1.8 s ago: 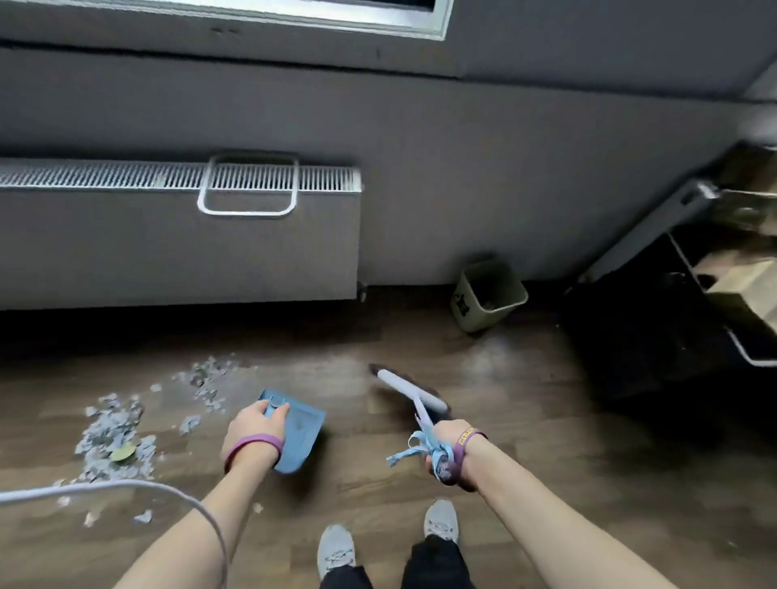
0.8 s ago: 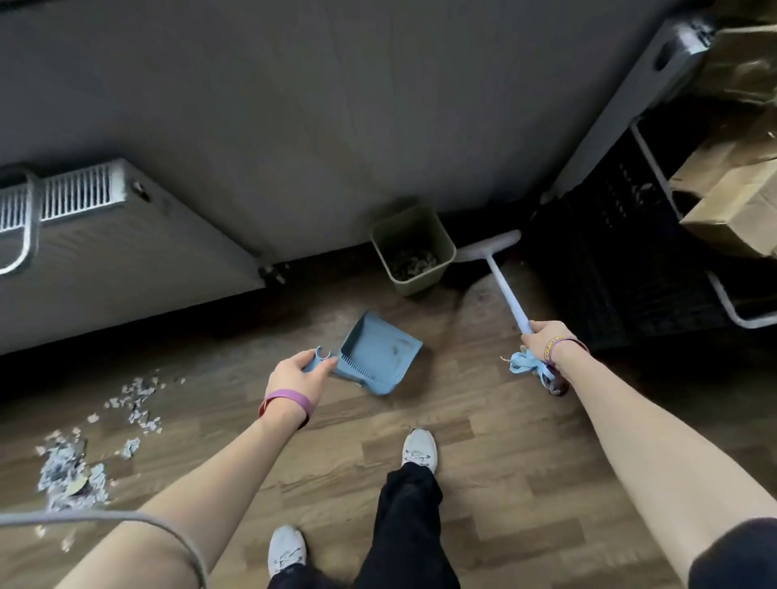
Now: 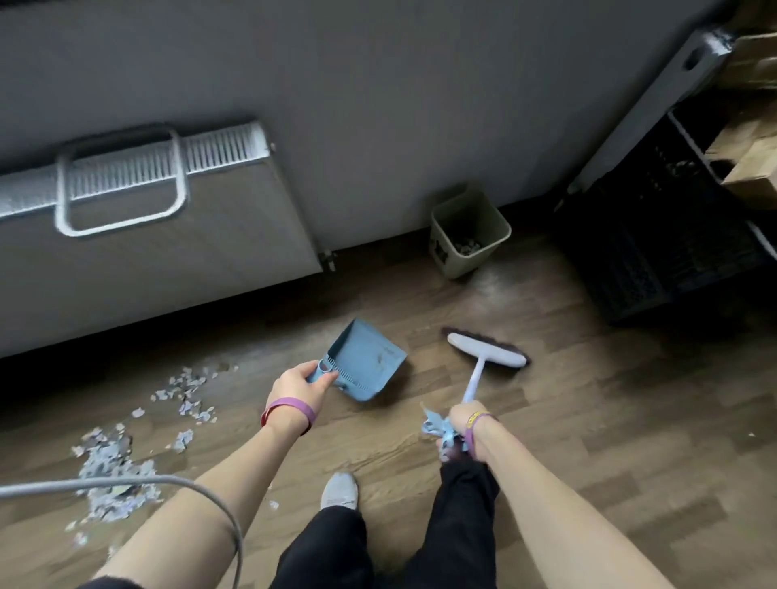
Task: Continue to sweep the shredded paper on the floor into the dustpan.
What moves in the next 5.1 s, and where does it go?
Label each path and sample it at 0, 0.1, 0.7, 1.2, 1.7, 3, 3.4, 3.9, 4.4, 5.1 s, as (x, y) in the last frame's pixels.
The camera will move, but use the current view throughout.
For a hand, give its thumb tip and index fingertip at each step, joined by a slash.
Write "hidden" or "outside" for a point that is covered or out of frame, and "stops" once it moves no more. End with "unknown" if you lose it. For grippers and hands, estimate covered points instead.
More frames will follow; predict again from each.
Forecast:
blue long-handled dustpan: (364, 361) (323, 380) (64, 573) outside outside outside outside outside outside outside
white broom with blue ribbon: (476, 376) (420, 404) (188, 517) (203, 531) outside outside outside outside outside outside
pile of shredded paper: (115, 474) (115, 474) (115, 474) (115, 474) (115, 474) outside outside outside outside outside
left hand: (333, 369)/(327, 367) (289, 393)/(287, 390) (34, 577)/(22, 578) outside outside outside outside outside outside outside
right hand: (450, 419)/(449, 416) (386, 453)/(380, 451) (229, 523)/(212, 532) (198, 574)/(182, 574) outside outside outside outside outside outside

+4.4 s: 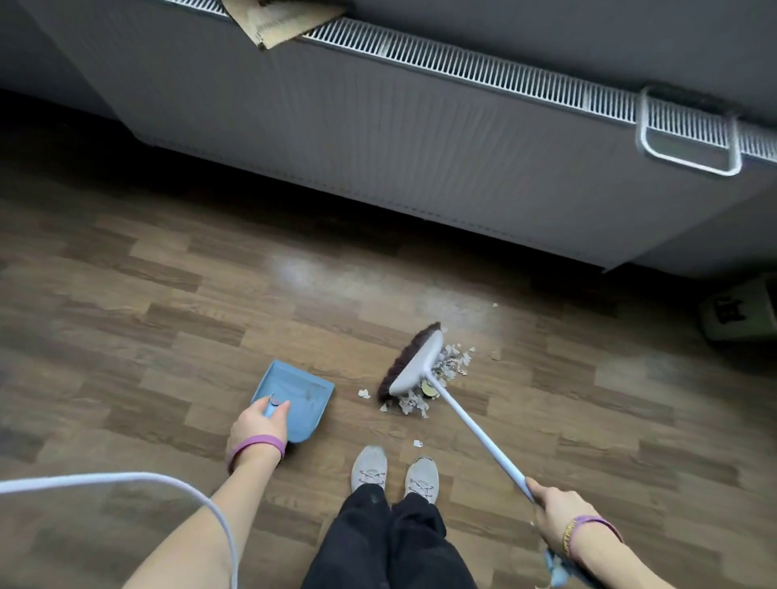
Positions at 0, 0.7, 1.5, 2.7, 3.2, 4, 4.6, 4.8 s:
blue long-handled dustpan: (295, 398) (297, 401) (422, 355) (399, 386) (381, 377) (345, 389) (336, 396) (329, 388)
white broom with blue ribbon: (467, 420) (472, 442) (538, 328) (513, 414) (396, 413) (391, 433) (357, 418) (399, 416)
pile of shredded paper: (433, 379) (451, 367) (481, 389) (481, 389) (422, 409) (361, 397) (329, 397) (336, 391)
left hand: (286, 402)/(276, 403) (291, 401)/(276, 400) (393, 368)/(386, 366) (385, 389)/(379, 388) (376, 367)/(375, 360) (335, 392)/(335, 386) (327, 384)/(330, 378) (313, 380)/(316, 370)
right hand: (538, 504)/(518, 476) (583, 546)/(534, 497) (559, 387)/(545, 377) (497, 466)/(498, 447) (364, 450)/(357, 440) (359, 478)/(355, 472) (337, 492)/(330, 493) (381, 480)/(372, 473)

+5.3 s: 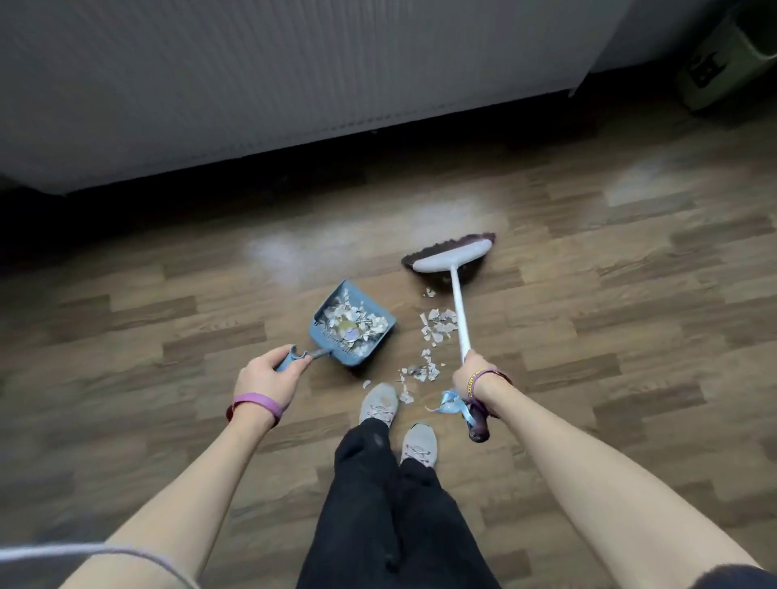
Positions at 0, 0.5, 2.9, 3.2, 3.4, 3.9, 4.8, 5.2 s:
blue long-handled dustpan: (352, 324) (291, 413) (198, 504) (179, 518) (176, 504) (175, 510) (115, 574) outside
white broom with blue ribbon: (460, 310) (389, 472) hidden (158, 549) (189, 502) outside (235, 514) outside
pile of shredded paper: (353, 324) (299, 405) (218, 493) (207, 501) (200, 487) (199, 497) (144, 548) (113, 565)
left hand: (306, 355)/(295, 348) (260, 422)/(254, 411) (184, 515)/(188, 492) (160, 522)/(167, 504) (157, 523)/(162, 503) (146, 517)/(152, 500) (75, 582)/(85, 558) outside/(67, 569)
right hand: (460, 379)/(463, 366) (400, 515)/(365, 544) unknown

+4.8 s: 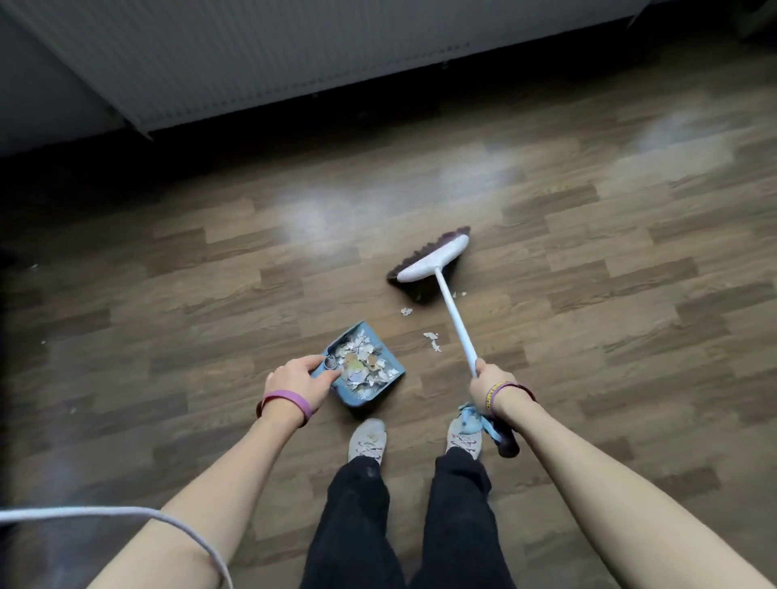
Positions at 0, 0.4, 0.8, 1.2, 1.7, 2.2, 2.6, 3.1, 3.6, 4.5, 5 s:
blue long-handled dustpan: (362, 364) (334, 378) (369, 377) (375, 380) (363, 371) (359, 371) (334, 370) (321, 374) (310, 373) (322, 400) (299, 383)
white broom with blue ribbon: (455, 316) (475, 426) (481, 372) (408, 423) (424, 368) (375, 419) (373, 380) (352, 388) (326, 406) (333, 440) (330, 415)
pile of shredded paper: (362, 363) (337, 377) (372, 378) (376, 381) (365, 369) (355, 379) (335, 369) (323, 373) (310, 375) (324, 398) (299, 382)
left hand: (336, 364)/(328, 357) (321, 372)/(318, 363) (367, 374)/(362, 364) (372, 363)/(364, 360) (351, 361)/(349, 357) (343, 363)/(342, 361) (318, 367)/(315, 361) (296, 365)/(293, 359) (290, 371)/(287, 363) (308, 392)/(308, 387) (278, 383)/(276, 372)
right hand: (481, 383)/(474, 376) (508, 520)/(502, 492) (502, 450)/(486, 438) (418, 501)/(414, 505) (447, 445)/(441, 445) (416, 508)/(400, 497) (399, 458)/(395, 457) (388, 472)/(379, 463) (379, 482)/(367, 484) (368, 533)/(359, 543) (353, 493)/(347, 497)

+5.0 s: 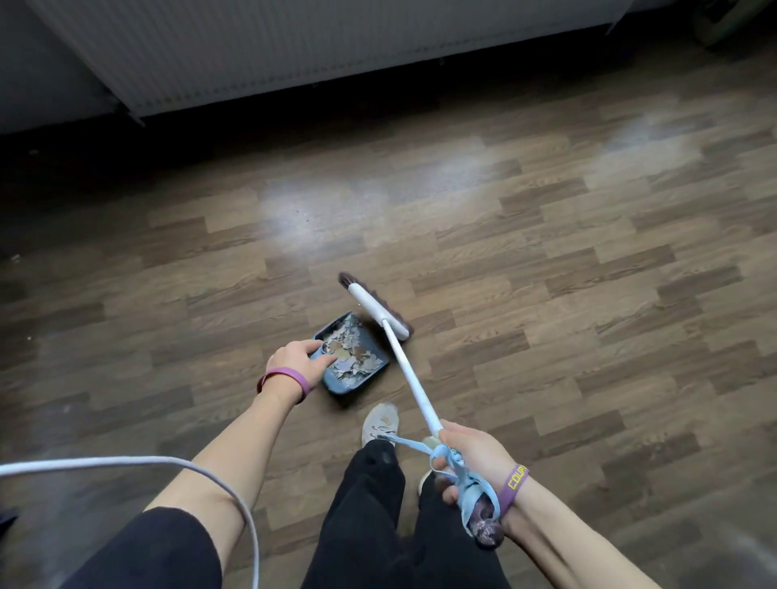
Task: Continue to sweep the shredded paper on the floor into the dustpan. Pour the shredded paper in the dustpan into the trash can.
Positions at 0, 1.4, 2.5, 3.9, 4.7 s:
blue long-handled dustpan: (351, 353) (320, 347) (309, 344) outside outside
white broom with blue ribbon: (408, 370) (361, 335) (334, 343) outside outside
pile of shredded paper: (351, 352) (320, 346) (311, 349) outside outside
left hand: (333, 352)/(326, 344) (296, 347)/(287, 344) (274, 346)/(269, 345) outside outside
right hand: (436, 440)/(436, 441) (397, 385)/(392, 391) (398, 385)/(392, 388) outside outside

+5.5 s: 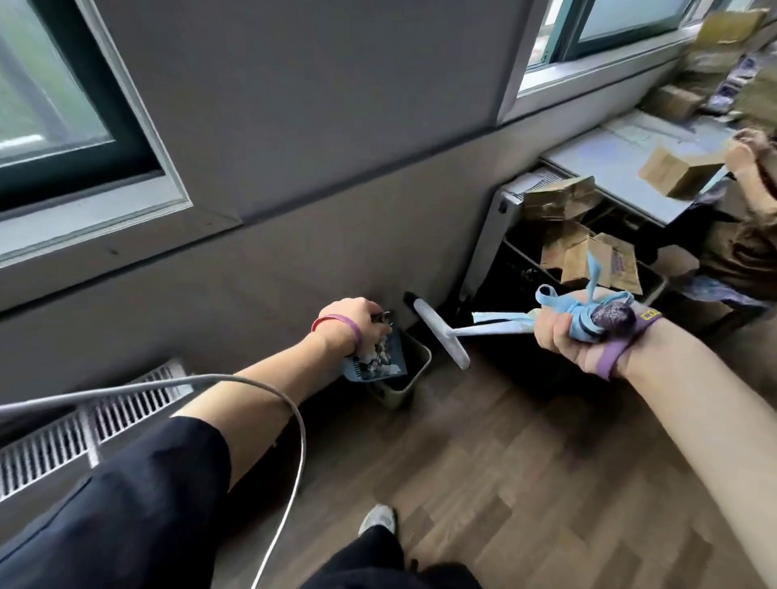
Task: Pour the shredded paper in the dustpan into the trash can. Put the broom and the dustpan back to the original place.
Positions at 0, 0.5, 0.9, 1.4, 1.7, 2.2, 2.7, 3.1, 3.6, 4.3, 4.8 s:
blue long-handled dustpan: (375, 356) (416, 327) (440, 333) (447, 341) (447, 339) (453, 329) (450, 329) (479, 332) (475, 345) (328, 389) (287, 392)
white broom with blue ribbon: (477, 330) (523, 297) (543, 310) (558, 324) (564, 326) (578, 315) (581, 319) (628, 273) (605, 211) (356, 274) (295, 257)
pile of shredded paper: (378, 357) (418, 324) (444, 333) (456, 347) (454, 345) (465, 351) hidden hidden hidden hidden hidden
left hand: (389, 326)/(380, 325) (431, 347)/(424, 336) (467, 393)/(457, 389) (478, 424)/(471, 419) (485, 420)/(477, 417) (486, 415)/(479, 413) (479, 409)/(472, 408) (479, 308)/(466, 302) (445, 219)/(427, 175) (366, 209)/(361, 258) (312, 177)/(306, 233)
right hand: (543, 305)/(523, 310) (554, 283)/(555, 281) (565, 294)/(562, 291) (576, 309)/(575, 304) (588, 314)/(581, 308) (601, 303)/(600, 298) (604, 304)/(606, 304) (640, 215)/(615, 228) outside/(589, 12) (364, 276)/(333, 265) (272, 280)/(266, 280)

